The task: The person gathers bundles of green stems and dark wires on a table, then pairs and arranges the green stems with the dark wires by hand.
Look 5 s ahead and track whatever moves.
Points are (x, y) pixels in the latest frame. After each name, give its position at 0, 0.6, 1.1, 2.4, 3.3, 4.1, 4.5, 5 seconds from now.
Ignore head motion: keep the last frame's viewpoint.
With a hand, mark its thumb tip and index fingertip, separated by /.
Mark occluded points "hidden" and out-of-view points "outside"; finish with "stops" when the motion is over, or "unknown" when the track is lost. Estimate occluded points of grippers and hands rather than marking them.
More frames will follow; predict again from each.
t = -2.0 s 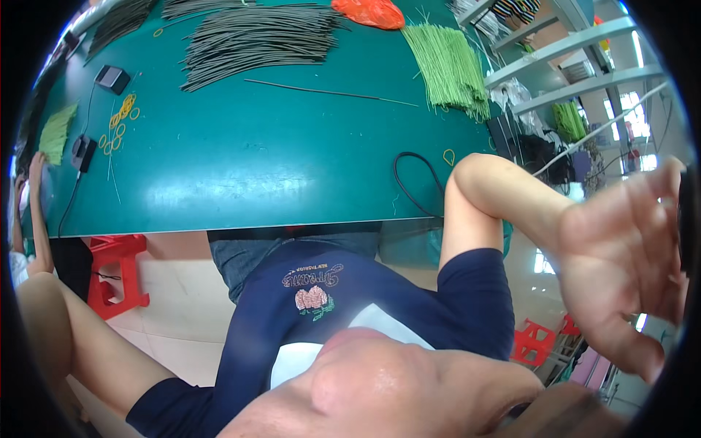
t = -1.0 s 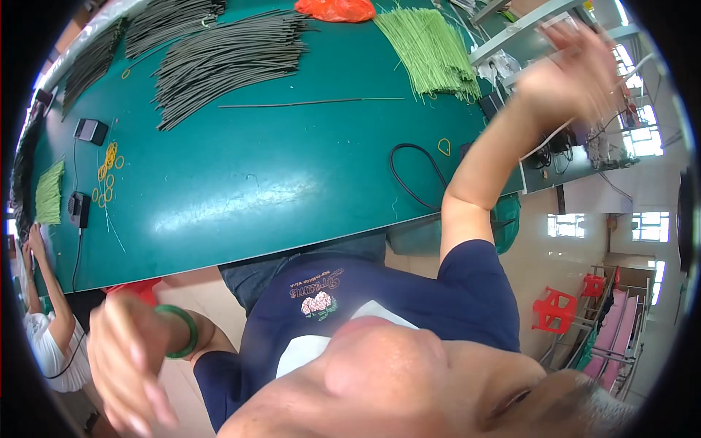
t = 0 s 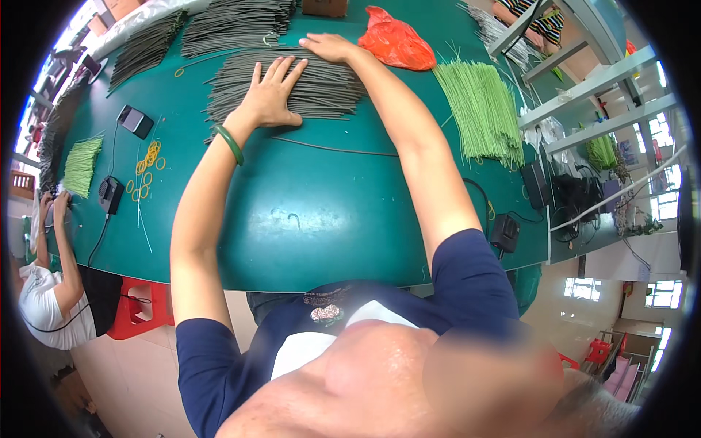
left hand: (291, 114)/(305, 58) (309, 108)/(329, 65) (300, 96)/(328, 63) (298, 113)/(324, 72) (296, 73)/(329, 54) (311, 136)/(318, 108) (301, 130)/(308, 113) (286, 120)/(292, 107)
right hand: (301, 43)/(307, 37) (333, 59)/(340, 62) (446, 67)/(453, 67) (435, 87)/(461, 75) (441, 84)/(443, 84) (440, 78)/(449, 73) (432, 78)/(436, 74) (445, 88)/(450, 85)

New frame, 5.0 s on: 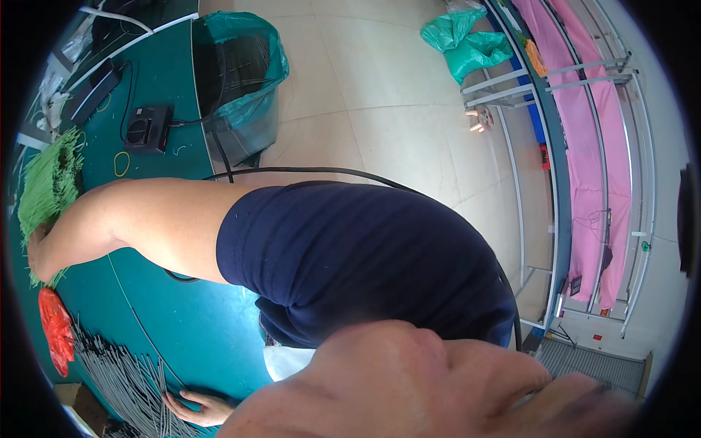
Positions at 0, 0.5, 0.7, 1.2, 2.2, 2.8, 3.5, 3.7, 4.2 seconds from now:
bundle of green stems: hidden hidden hidden hidden (75, 265) (73, 282) (63, 286) (78, 331) outside
left hand: (177, 395)/(165, 395) (179, 399)/(168, 396) (181, 386)/(171, 383) (178, 383)/(169, 382) (54, 253)/(60, 251) (56, 272)/(63, 274) (47, 278)/(54, 279) (56, 311)/(64, 314) (126, 430)/(134, 416)
right hand: (55, 225)/(51, 217) (58, 228)/(53, 216) (68, 243)/(61, 230) (61, 227)/(54, 214) (67, 238)/(68, 234) (74, 256)/(67, 256) (51, 253)/(30, 237) (50, 246)/(33, 231) (54, 248)/(34, 227)

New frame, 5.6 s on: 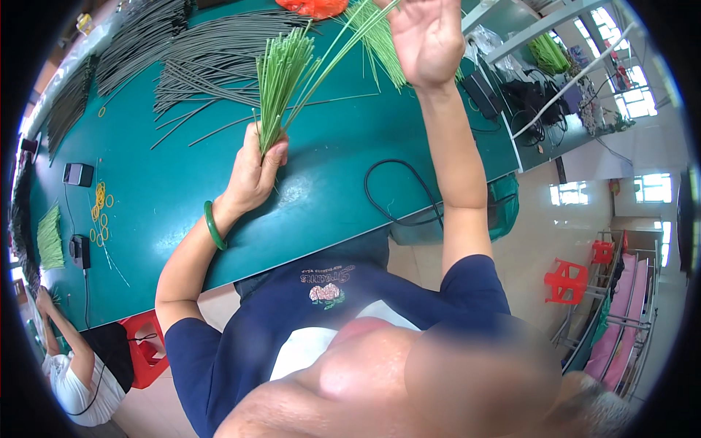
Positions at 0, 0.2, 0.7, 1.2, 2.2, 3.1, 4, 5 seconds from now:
bundle of green stems: (274, 104) (288, 102) (196, 122) (170, 150) (379, 42) (390, 58) (385, 62) hidden
single dark wire with green stem tip: (287, 107) (287, 107) (287, 107) (287, 107) (279, 98) (261, 115) (269, 104) (296, 122)
left hand: (280, 144)/(280, 129) (288, 148)/(286, 126) (224, 109)/(232, 105) (185, 129)/(196, 126) (258, 106)/(265, 91) (245, 122)/(251, 111) (229, 83)/(244, 40) (232, 68)/(242, 39)
right hand: outside outside (286, 53)/(282, 39) (251, 75)/(250, 71) (350, 24)/(362, 29) (369, 40)/(396, 16) (365, 33)/(383, 20) (341, 123)/(340, 116)

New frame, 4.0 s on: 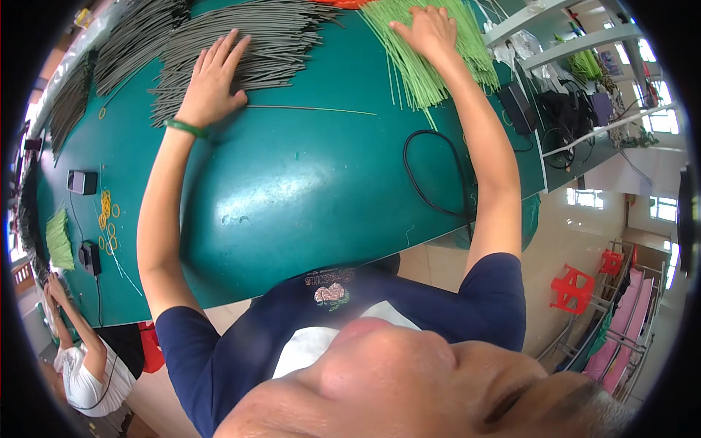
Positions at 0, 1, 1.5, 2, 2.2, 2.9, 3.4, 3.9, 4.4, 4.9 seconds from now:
bundle of green stems: (414, 60) hidden hidden hidden hidden (403, 62) (405, 78) (401, 85) (403, 78) (403, 75)
single dark wire with green stem tip: (282, 107) (315, 129) (331, 126) stops
left hand: (236, 83)/(250, 35) (239, 64)/(250, 31) (241, 70)/(252, 48) (240, 66)/(253, 50) (242, 69)/(254, 54) (243, 71)/(257, 55) stops
right hand: (393, 26)/(414, 12) (362, 136)/(361, 126) (382, 37)/(391, 35) (405, 34)/(404, 29) (405, 35)/(405, 31) (395, 57)/(392, 44) (399, 82)/(388, 61) (395, 90)/(381, 65) (387, 87)/(389, 50) (387, 79)/(390, 53)

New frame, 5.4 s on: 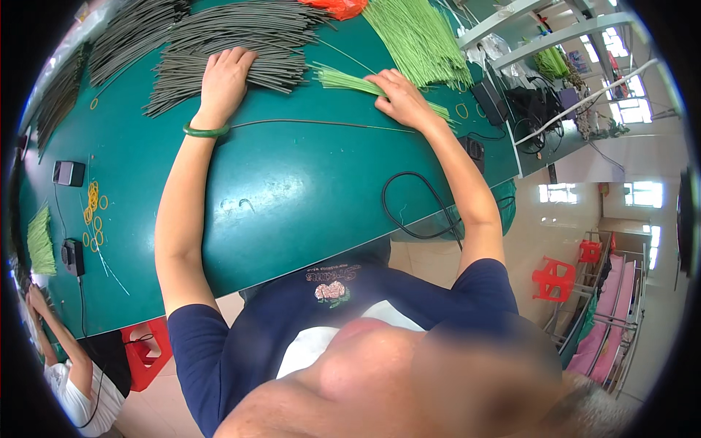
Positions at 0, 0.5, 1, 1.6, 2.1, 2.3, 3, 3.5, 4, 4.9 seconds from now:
left hand: (238, 70)/(255, 53) (235, 73)/(255, 48) (331, 96)/(344, 34) (377, 99)/(414, 50) (378, 95)/(390, 65) (379, 96)/(389, 66) (362, 92)/(376, 73) (364, 83)/(379, 66) (362, 83)/(369, 70) (345, 78)/(363, 69)
right hand: (380, 95)/(369, 73) (381, 94)/(369, 79) (402, 70)/(388, 53) (418, 65)/(413, 47) (410, 76)/(401, 71) (415, 76)/(402, 72) (420, 76)/(407, 74) (413, 74)/(402, 72) (416, 70)/(413, 69) (384, 96)/(383, 74)

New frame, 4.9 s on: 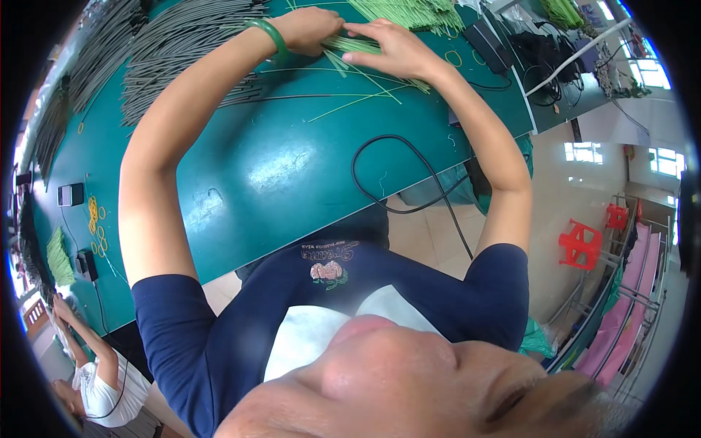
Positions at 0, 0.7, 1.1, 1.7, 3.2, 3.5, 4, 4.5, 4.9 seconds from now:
bundle of green stems: (361, 49) (378, 45) (399, 42) (382, 31) (377, 40) (377, 35) (368, 33) (369, 46) (363, 37)
left hand: (313, 43)/(332, 30) (325, 33)/(331, 26) (303, 24)/outside (281, 9)/(291, 1) (264, 20)/(268, 15) (281, 16)/(288, 11) (260, 34)/(262, 5) (300, 49)/(306, 5) (293, 38)/(294, 23)
right hand: (353, 54)/(350, 30) (370, 47)/(370, 30) (369, 39)/(376, 25) (351, 36)/(358, 16) (332, 41)/(330, 25) (329, 34)/(324, 16) (317, 32)/(313, 13) (307, 49)/(303, 22) (342, 47)/(339, 20)

